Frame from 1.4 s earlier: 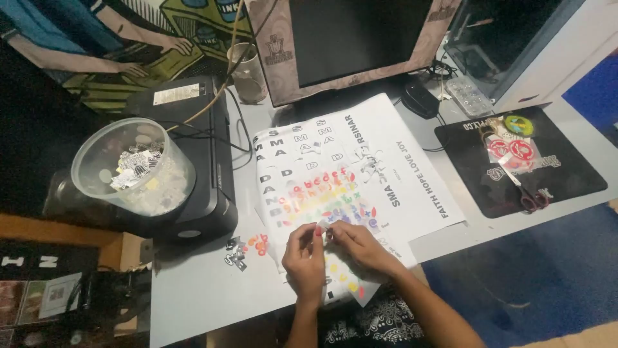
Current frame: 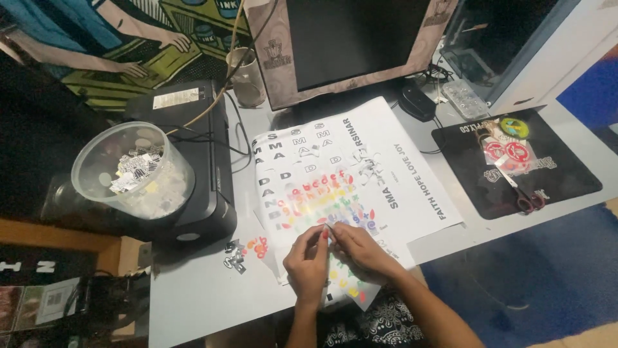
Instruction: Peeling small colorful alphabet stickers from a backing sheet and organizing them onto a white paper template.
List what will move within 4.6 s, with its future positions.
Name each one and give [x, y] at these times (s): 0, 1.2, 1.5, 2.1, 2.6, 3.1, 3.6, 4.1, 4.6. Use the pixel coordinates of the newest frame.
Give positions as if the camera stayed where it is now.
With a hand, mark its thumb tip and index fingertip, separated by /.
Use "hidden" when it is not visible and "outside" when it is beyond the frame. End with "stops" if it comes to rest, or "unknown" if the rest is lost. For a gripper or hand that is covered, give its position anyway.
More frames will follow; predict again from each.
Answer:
black tweezers: [331, 232] [349, 223] [341, 231] [342, 233] [347, 228] [349, 227] [330, 232] stops
right hand: [332, 230]/[330, 246] [331, 228]/[334, 235] [327, 239]/[328, 244] [326, 242]/[320, 241] [329, 235]/[331, 239] [329, 234]/[335, 239] [332, 237]/[336, 247] [334, 233]/[333, 247] [335, 231]/[332, 246]

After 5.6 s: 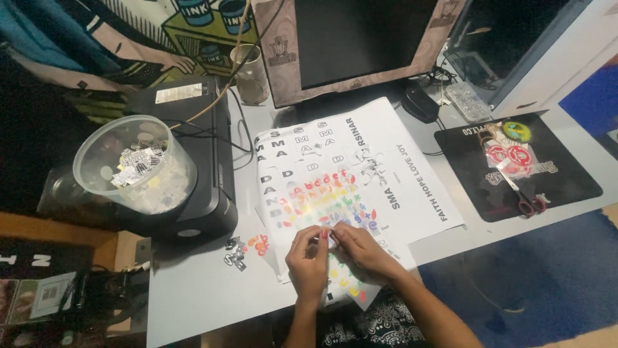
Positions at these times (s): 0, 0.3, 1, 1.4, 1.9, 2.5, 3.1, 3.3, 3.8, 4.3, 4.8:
black tweezers: [333, 234] [333, 234] [332, 234] [332, 234] [332, 236] [333, 235] [334, 235] [334, 235] [336, 236] [342, 229] [354, 225]
right hand: [336, 232]/[334, 246] [334, 232]/[333, 248] [334, 232]/[332, 247] [335, 232]/[336, 248] [334, 233]/[332, 248] [333, 232]/[331, 248] [332, 232]/[331, 249] [333, 233]/[336, 250] [336, 232]/[336, 248] [342, 220]/[329, 233] [335, 230]/[335, 232]

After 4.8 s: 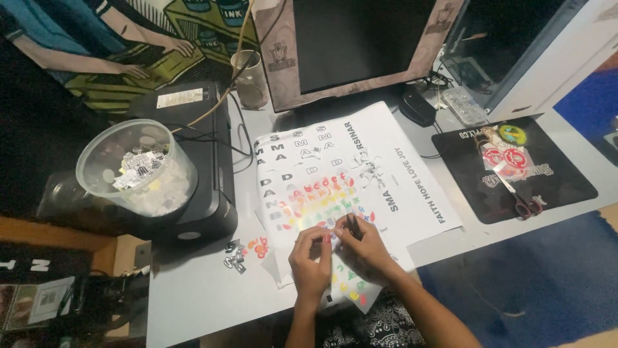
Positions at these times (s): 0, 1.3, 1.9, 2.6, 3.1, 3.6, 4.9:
black tweezers: [352, 226] [332, 236] stops
right hand: [334, 231]/[334, 234] [332, 233]/[331, 249] [331, 232]/[321, 247] stops

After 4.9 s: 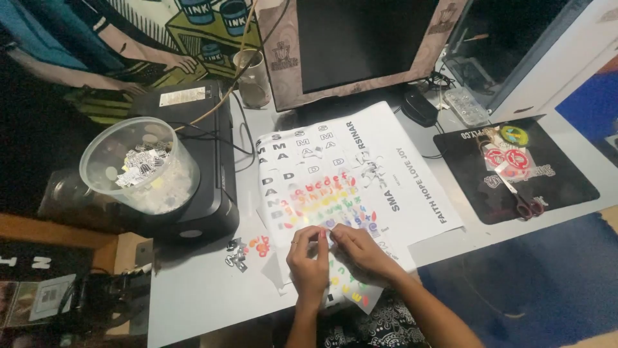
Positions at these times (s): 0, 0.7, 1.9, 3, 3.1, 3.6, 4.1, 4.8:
black tweezers: [330, 233] [331, 233] [331, 233] [333, 234] [333, 234] [335, 234] [335, 234] [351, 227]
left hand: [322, 235]/[325, 231] [324, 234]/[324, 229] [326, 235]/[326, 230] [327, 235]/[330, 233] [327, 236]/[330, 233] [329, 236]/[331, 233] [330, 235]/[331, 232] [332, 238]/[336, 238]
right hand: [333, 234]/[327, 246] [334, 234]/[332, 247] [332, 233]/[329, 250] [333, 234]/[331, 250] [334, 233]/[331, 250] [336, 233]/[335, 249] [335, 231]/[337, 249] [335, 231]/[329, 230]

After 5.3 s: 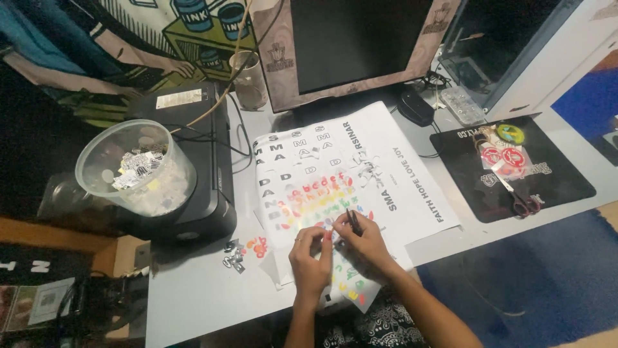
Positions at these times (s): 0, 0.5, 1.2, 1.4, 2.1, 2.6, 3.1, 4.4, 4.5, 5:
black tweezers: [352, 222] [348, 226] [337, 238] [331, 236] [334, 232] [333, 232] [332, 233] [359, 211] [348, 217] [342, 227]
right hand: [333, 225]/[336, 230] [330, 232]/[329, 233] [334, 229]/[335, 252] [331, 230]/[332, 251] [333, 230]/[336, 247] [332, 230]/[335, 247] [332, 230]/[338, 247] [368, 195]/[349, 206] [351, 203]/[338, 216] [326, 233]/[326, 225]

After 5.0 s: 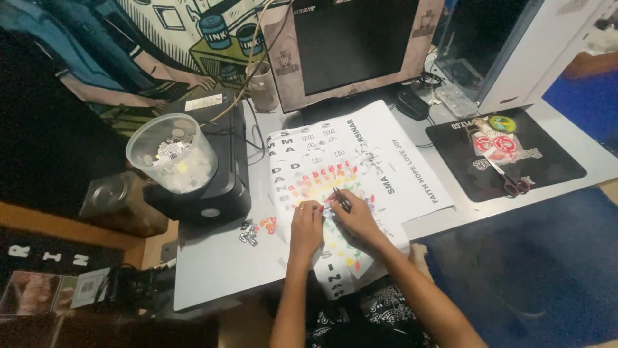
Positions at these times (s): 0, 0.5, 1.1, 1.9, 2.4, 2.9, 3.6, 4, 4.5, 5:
black tweezers: [342, 200] [338, 209] [339, 208] [329, 208] stops
right hand: [327, 204]/[328, 199] [324, 215]/[327, 211] [324, 215]/[326, 211] [329, 208]/[325, 220] stops

